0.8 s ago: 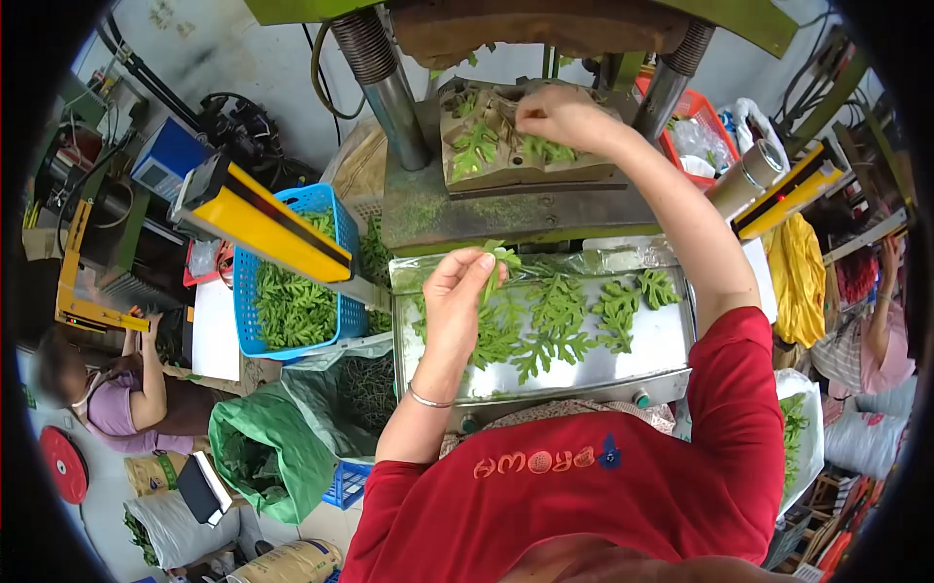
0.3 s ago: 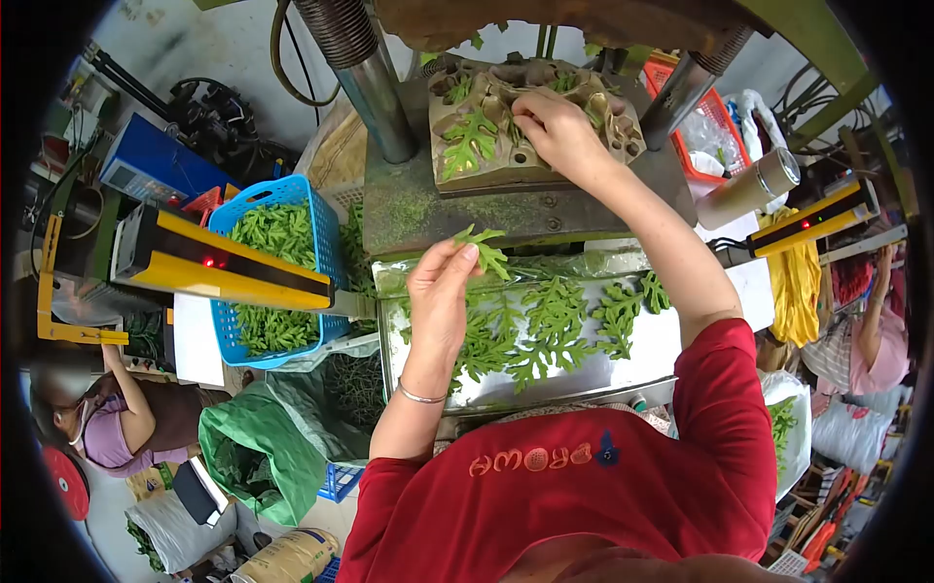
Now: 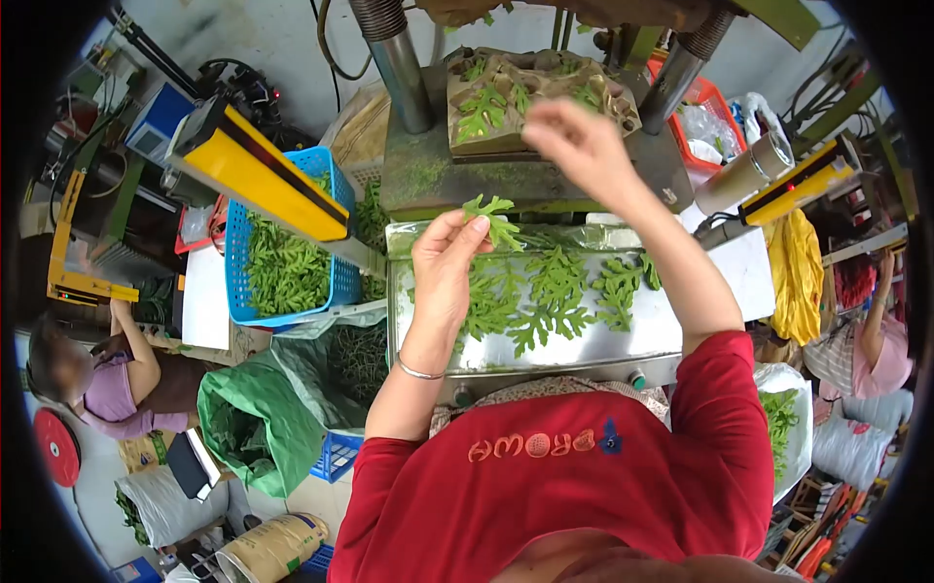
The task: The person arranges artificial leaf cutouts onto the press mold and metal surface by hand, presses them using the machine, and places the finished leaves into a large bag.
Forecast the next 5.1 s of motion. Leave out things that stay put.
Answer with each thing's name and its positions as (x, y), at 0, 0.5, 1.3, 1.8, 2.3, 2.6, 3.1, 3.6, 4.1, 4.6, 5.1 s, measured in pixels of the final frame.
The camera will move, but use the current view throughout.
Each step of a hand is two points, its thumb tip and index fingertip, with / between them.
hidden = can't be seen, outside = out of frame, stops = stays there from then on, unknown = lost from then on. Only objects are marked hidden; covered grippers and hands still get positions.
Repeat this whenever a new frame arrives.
small green leaf cutout: (495, 222) (626, 117) (619, 108) (616, 104) (616, 104) (616, 104) (616, 104) hidden hidden hidden hidden
green artificial leaf sprig: hidden hidden hidden hidden (548, 67) (537, 67) (548, 270) (563, 327) (556, 318) (569, 345) (590, 340)
left hand: (481, 226)/(476, 215) (527, 249)/(530, 242) (513, 205)/(518, 200) (579, 34)/(576, 32) (524, 101)/(527, 101) (521, 106)/(525, 104) (494, 342)/(496, 337) (461, 397)/(453, 406) (457, 397)/(448, 404) (516, 389)/(512, 385) (556, 363)/(566, 349)
right hand: (535, 132)/(534, 122) (644, 114)/(631, 117) (620, 98)/(617, 93) (624, 142)/(616, 130) (594, 54)/(583, 42) (563, 14)/(551, 16) (603, 314)/(603, 311) (622, 359)/(624, 354) (617, 354)/(619, 348) (621, 356)/(624, 352) (619, 352)/(636, 319)

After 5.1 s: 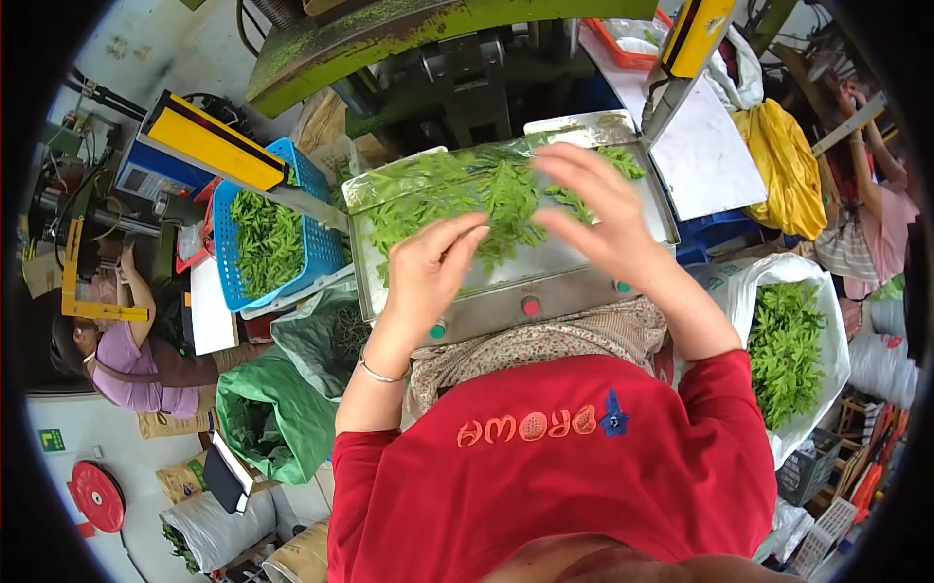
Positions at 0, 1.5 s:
green artificial leaf sprig: (506, 207) (619, 391)
left hand: (476, 238)/(482, 220) (521, 380)/(537, 375)
right hand: (543, 212)/(542, 166) (577, 401)/(580, 387)

